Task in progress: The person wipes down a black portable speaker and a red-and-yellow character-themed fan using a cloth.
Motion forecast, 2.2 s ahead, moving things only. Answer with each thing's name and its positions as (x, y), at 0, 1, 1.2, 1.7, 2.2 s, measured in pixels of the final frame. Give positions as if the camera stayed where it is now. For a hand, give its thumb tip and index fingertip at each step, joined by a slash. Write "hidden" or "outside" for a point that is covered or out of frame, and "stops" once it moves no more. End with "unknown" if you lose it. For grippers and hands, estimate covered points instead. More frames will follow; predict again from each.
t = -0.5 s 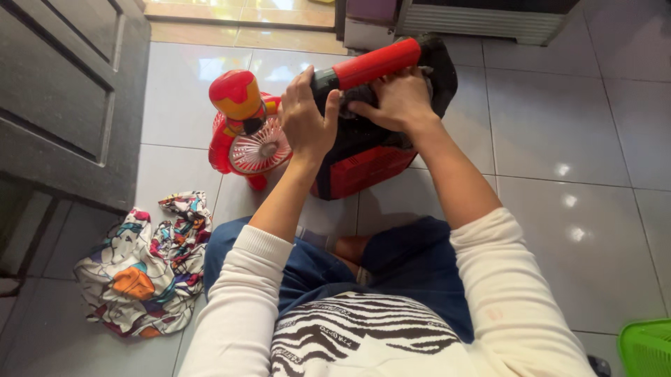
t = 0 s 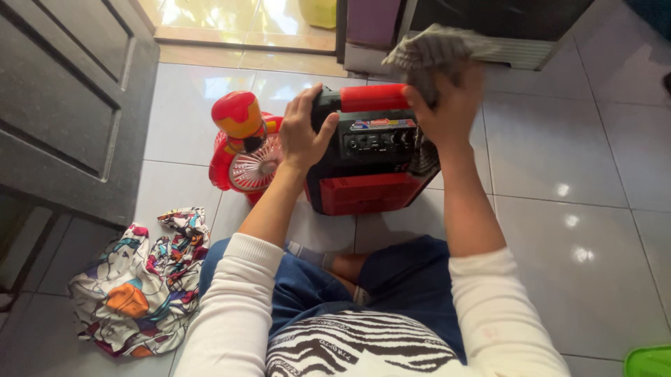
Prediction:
grey cloth: (432, 65) (448, 116) (434, 121) (435, 106) (394, 114)
left hand: (337, 112)/(317, 84) (346, 115)/(323, 87) stops
right hand: (407, 88)/(427, 89) (413, 123)/(435, 119) (400, 130)/(431, 117) (408, 139)/(421, 128) (347, 135)/(369, 98)

